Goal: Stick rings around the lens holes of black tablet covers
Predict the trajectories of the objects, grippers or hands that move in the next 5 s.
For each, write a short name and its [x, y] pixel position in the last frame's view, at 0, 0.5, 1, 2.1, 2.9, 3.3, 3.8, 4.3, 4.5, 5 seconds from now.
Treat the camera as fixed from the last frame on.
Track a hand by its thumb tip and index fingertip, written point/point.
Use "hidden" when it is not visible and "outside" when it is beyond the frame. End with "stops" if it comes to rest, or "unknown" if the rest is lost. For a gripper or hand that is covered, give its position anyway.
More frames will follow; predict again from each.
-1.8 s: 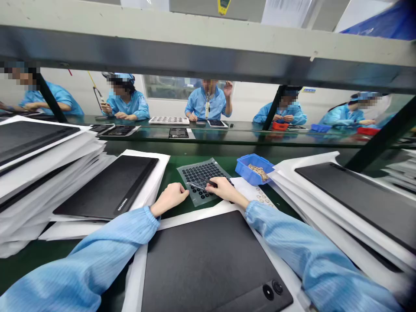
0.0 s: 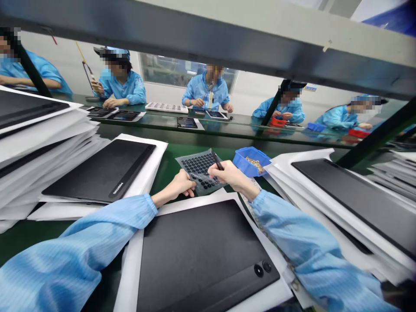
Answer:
black tweezers: [218, 162] [285, 247] [280, 248] [335, 282] [333, 288] [330, 286] [326, 280] [319, 273] [324, 277] [322, 275]
left hand: [198, 180]/[195, 182] [256, 254]/[249, 260] [259, 255]/[253, 263] [251, 262]/[273, 266] [247, 259]/[266, 269] [248, 260]/[267, 272] stops
right hand: [210, 171]/[210, 176] [275, 267]/[272, 271] [274, 269]/[272, 270] [311, 263]/[297, 266] [294, 266]/[296, 268] [291, 264]/[293, 266] [288, 261]/[290, 267] [289, 258]/[290, 266] [292, 259]/[293, 266] [288, 257]/[291, 264]

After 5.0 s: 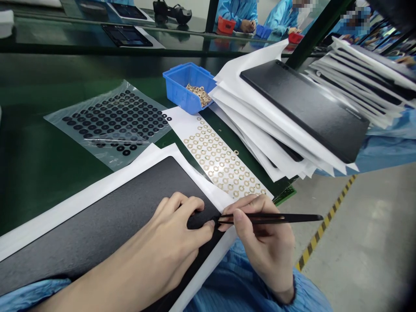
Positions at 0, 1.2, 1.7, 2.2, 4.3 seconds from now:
black tweezers: [268, 218] [267, 214] [284, 204] [93, 131] [255, 139]
left hand: [191, 231]/[215, 231] [190, 232]/[215, 232] [196, 227]/[203, 230] [168, 248]/[171, 240] outside
right hand: [234, 209]/[237, 218] [235, 212]/[236, 217] [262, 203]/[262, 214] [77, 145]/[87, 148] [233, 128]/[229, 148]

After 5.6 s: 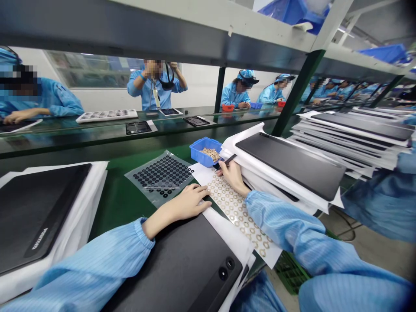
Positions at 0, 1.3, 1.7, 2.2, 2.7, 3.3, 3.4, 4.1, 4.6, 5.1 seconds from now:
black tweezers: [227, 162] [258, 235] [259, 236] [270, 245] [270, 241] [273, 246] [273, 247] [217, 138] [186, 161] [165, 180]
left hand: [212, 204]/[212, 196] [221, 292]/[235, 278] [222, 291]/[236, 277] [228, 284]/[236, 270] [228, 284]/[237, 266] [218, 282]/[232, 265] [218, 279]/[230, 262] [218, 279]/[223, 272] [192, 239]/[195, 239] [152, 197]/[148, 210]
right hand: [218, 160]/[220, 167] [246, 235]/[247, 246] [245, 237]/[247, 245] [250, 246]/[250, 245] [255, 244]/[253, 242] [250, 251]/[251, 245] [249, 251]/[251, 247] [212, 138]/[212, 138] [181, 164]/[183, 167] [158, 187]/[163, 186]

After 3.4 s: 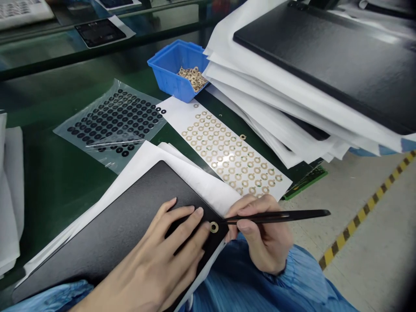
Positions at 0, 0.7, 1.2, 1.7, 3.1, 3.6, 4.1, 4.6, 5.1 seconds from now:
black tweezers: [276, 217] [185, 17] [134, 91] [118, 132] [115, 140] [146, 150] [225, 202] [217, 209] [292, 222]
clear sheet of black rings: [112, 124] [112, 124] [112, 124] [112, 124] [104, 118] [107, 127] stops
left hand: [196, 249]/[213, 228] [195, 253]/[204, 239] [159, 211]/[165, 209] [105, 159]/[108, 175] [114, 147]/[121, 148] [106, 166]/[83, 190] [183, 234]/[187, 240] [183, 232]/[186, 240] [181, 239]/[212, 227]
right hand: [239, 218]/[243, 217] [174, 18]/[174, 18] [126, 99]/[131, 103] [109, 144]/[120, 141] [114, 149]/[121, 154] [147, 178]/[151, 183] [221, 226]/[221, 230] [221, 222]/[233, 230] [273, 205]/[242, 227]

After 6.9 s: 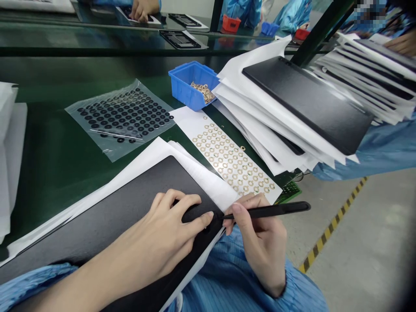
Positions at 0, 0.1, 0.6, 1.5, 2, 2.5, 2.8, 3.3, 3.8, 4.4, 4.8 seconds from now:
black tweezers: [266, 211] [269, 221] [150, 123] [178, 128] [179, 133] [179, 78] [241, 92] [227, 106] [223, 103] [232, 99] [244, 180]
black tablet cover with white liner: [117, 234] [117, 234] [117, 234] [117, 234] [141, 238] outside outside outside stops
gold adhesive ring: hidden hidden hidden hidden hidden hidden hidden hidden hidden [206, 121] [215, 205]
left hand: [186, 226]/[211, 216] [188, 225]/[209, 216] [193, 234]/[208, 221] [141, 174]/[144, 166] [131, 163]/[126, 179] unknown
right hand: [234, 205]/[234, 218] [238, 212]/[236, 226] [123, 141]/[143, 146] [173, 135]/[184, 145] [166, 147]/[181, 163] [158, 91]/[173, 123] [215, 97]/[218, 136] [211, 107]/[213, 115] [211, 100]/[210, 109] [217, 91]/[216, 109] [238, 175]/[231, 187]

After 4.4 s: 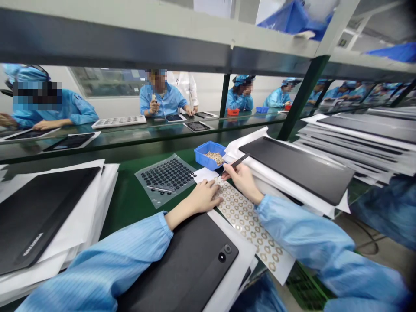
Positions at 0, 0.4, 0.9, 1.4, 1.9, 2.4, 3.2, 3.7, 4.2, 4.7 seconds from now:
black tweezers: [234, 165] [251, 225] [252, 223] [253, 223] [255, 223] [262, 232] [263, 241] [255, 225] [263, 234] [266, 234]
gold adhesive ring: [219, 179] [231, 249] stops
left hand: [222, 199]/[219, 189] [218, 219]/[222, 213] [213, 270]/[232, 260] [214, 269]/[231, 260] [213, 267]/[230, 260] [217, 265]/[232, 249] [220, 263]/[226, 246] [220, 262]/[232, 249] [216, 261]/[232, 249] [222, 263]/[231, 249]
right hand: [223, 162]/[225, 170] [244, 219]/[243, 232] [241, 221]/[241, 232] [241, 222]/[242, 232] [241, 223]/[242, 233] [246, 232]/[243, 234] [248, 239]/[245, 242] [244, 225]/[242, 230] [243, 239]/[242, 233] [242, 242]/[243, 236]

